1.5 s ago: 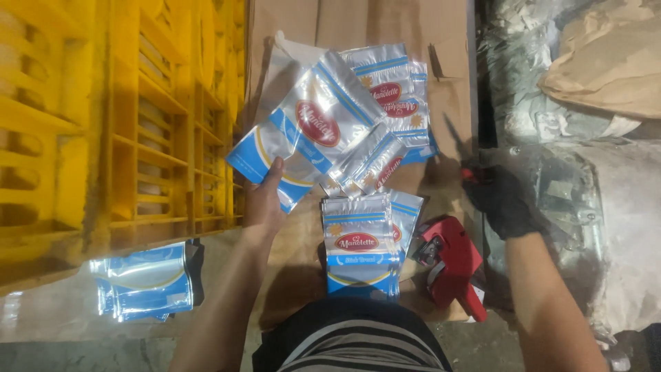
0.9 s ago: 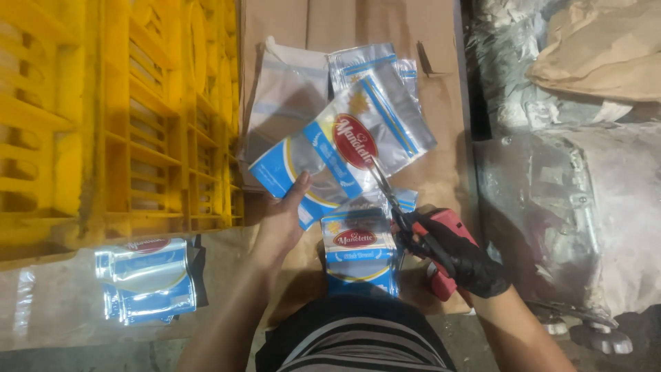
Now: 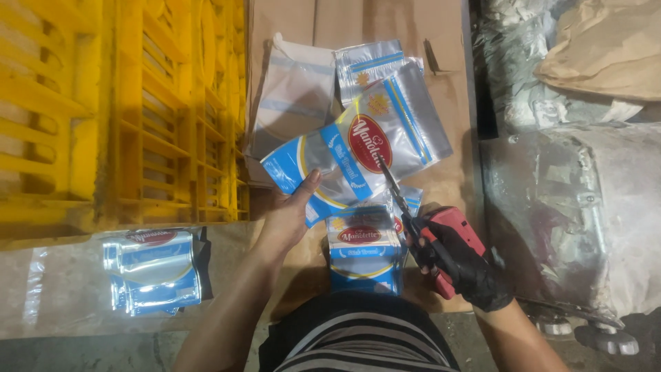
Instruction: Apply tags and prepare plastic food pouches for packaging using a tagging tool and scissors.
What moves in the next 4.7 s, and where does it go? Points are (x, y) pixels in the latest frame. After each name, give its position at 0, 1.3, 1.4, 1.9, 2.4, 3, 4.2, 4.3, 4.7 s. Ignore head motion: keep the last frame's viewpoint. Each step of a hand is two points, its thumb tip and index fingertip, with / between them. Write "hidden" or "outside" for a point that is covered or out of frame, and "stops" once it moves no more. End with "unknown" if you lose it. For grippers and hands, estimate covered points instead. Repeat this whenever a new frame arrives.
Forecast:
bunch of blue and silver pouches: (346, 153) (369, 181) (369, 179) (371, 186) (366, 196) (366, 203) (356, 210) (351, 210) (352, 216)
left hand: (315, 175)/(316, 162) (335, 192)/(336, 184) (336, 192)/(337, 184) (338, 197)/(345, 195) (339, 204)/(345, 198) (343, 209)/(350, 205) (341, 212)/(345, 219) (339, 212)/(343, 219) (336, 218)/(342, 222)
right hand: (430, 241)/(414, 228) (423, 256)/(411, 229) (423, 254)/(409, 237) (428, 252)/(418, 230) (419, 261)/(415, 238) (415, 245)/(405, 237) (402, 243)/(392, 233) (401, 238)/(389, 233) (402, 227)/(405, 229)

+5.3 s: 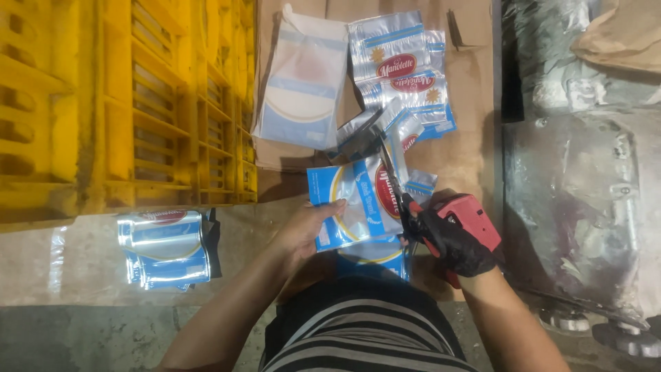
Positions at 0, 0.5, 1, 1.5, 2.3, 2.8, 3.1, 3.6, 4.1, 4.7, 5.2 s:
red and black scissors: (403, 194) (406, 176) (409, 179) (424, 169) (474, 160) stops
bunch of blue and silver pouches: (356, 204) (351, 210) (267, 252) (127, 265) (152, 276) stops
bunch of blue and silver pouches: (372, 256) (372, 256) (372, 256) (372, 256) (372, 256) (372, 256) (372, 256) (377, 241) (380, 241) (398, 233) (400, 228)
silver pouch top pieces: (419, 186) (419, 186) (419, 186) (419, 186) (362, 201) (355, 157) (396, 147) stops
left hand: (342, 203)/(349, 207) (339, 210)/(346, 215) (272, 257)/(279, 254) (176, 255)/(120, 260) (337, 230)/(301, 196) (340, 158)/(300, 130) (357, 221)/(332, 197) (356, 217)/(342, 197) (359, 223)/(350, 221) (361, 207)/(368, 210) (382, 215)/(393, 214)
right hand: (417, 209)/(422, 211) (421, 202)/(403, 205) (412, 208)/(400, 204) (422, 197)/(435, 208) (407, 187)/(425, 168) (400, 145)/(403, 135) (394, 240)/(403, 226) (379, 206)/(373, 181) (397, 231)/(407, 208) (423, 225)/(420, 208) (430, 237)/(423, 221)

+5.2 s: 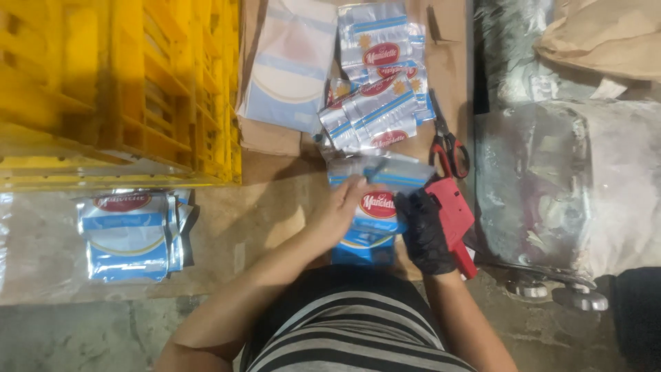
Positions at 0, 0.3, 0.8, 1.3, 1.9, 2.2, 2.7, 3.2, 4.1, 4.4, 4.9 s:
bunch of blue and silver pouches: (376, 207) (377, 214) (391, 235) (400, 221) (404, 253) (406, 252) (413, 252) (410, 253) (393, 248) (378, 230) (323, 129)
left hand: (361, 185)/(371, 187) (372, 197)/(367, 184) (356, 233)/(362, 216) (364, 209)/(363, 205) (361, 253)/(379, 211) (368, 242)/(373, 217) (373, 240)/(381, 226) (371, 240)/(376, 236) (358, 233)/(362, 230) (347, 216)/(350, 217) (292, 134)/(280, 122)
right hand: (404, 213)/(397, 199) (420, 207)/(425, 191) (439, 250)/(436, 239) (443, 241)/(445, 229) (447, 270)/(450, 245) (454, 265)/(459, 233) (456, 268)/(456, 245) (453, 266)/(456, 246) (434, 253)/(440, 227) (423, 226)/(425, 209) (440, 161)/(454, 156)

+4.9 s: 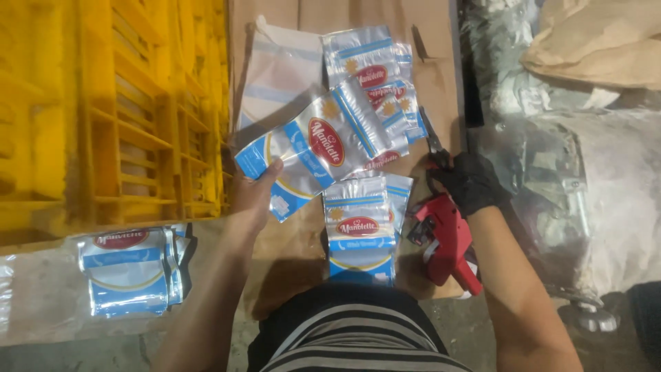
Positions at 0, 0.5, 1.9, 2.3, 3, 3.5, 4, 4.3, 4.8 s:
red and black scissors: (438, 152) (448, 146) (403, 240) (403, 240) (402, 243) (400, 244) (404, 243) stops
bunch of blue and silver pouches: (314, 148) (297, 134) (348, 171) (351, 169) (353, 176) (359, 181) (367, 195) (367, 193) (369, 203)
left hand: (278, 162)/(265, 150) (265, 160)/(258, 148) (299, 192)/(304, 187) (300, 192)/(304, 189) (300, 194)/(305, 190) (308, 199)/(314, 197) (317, 206)/(320, 196) (315, 206)/(317, 198) (321, 212)/(325, 204)
right hand: (432, 174)/(447, 167) (444, 163)/(462, 150) (413, 262)/(401, 254) (414, 268)/(399, 256) (412, 264)/(395, 268) (408, 270)/(395, 270) (409, 270)/(390, 251) (405, 269)/(390, 272) (404, 270)/(391, 267)

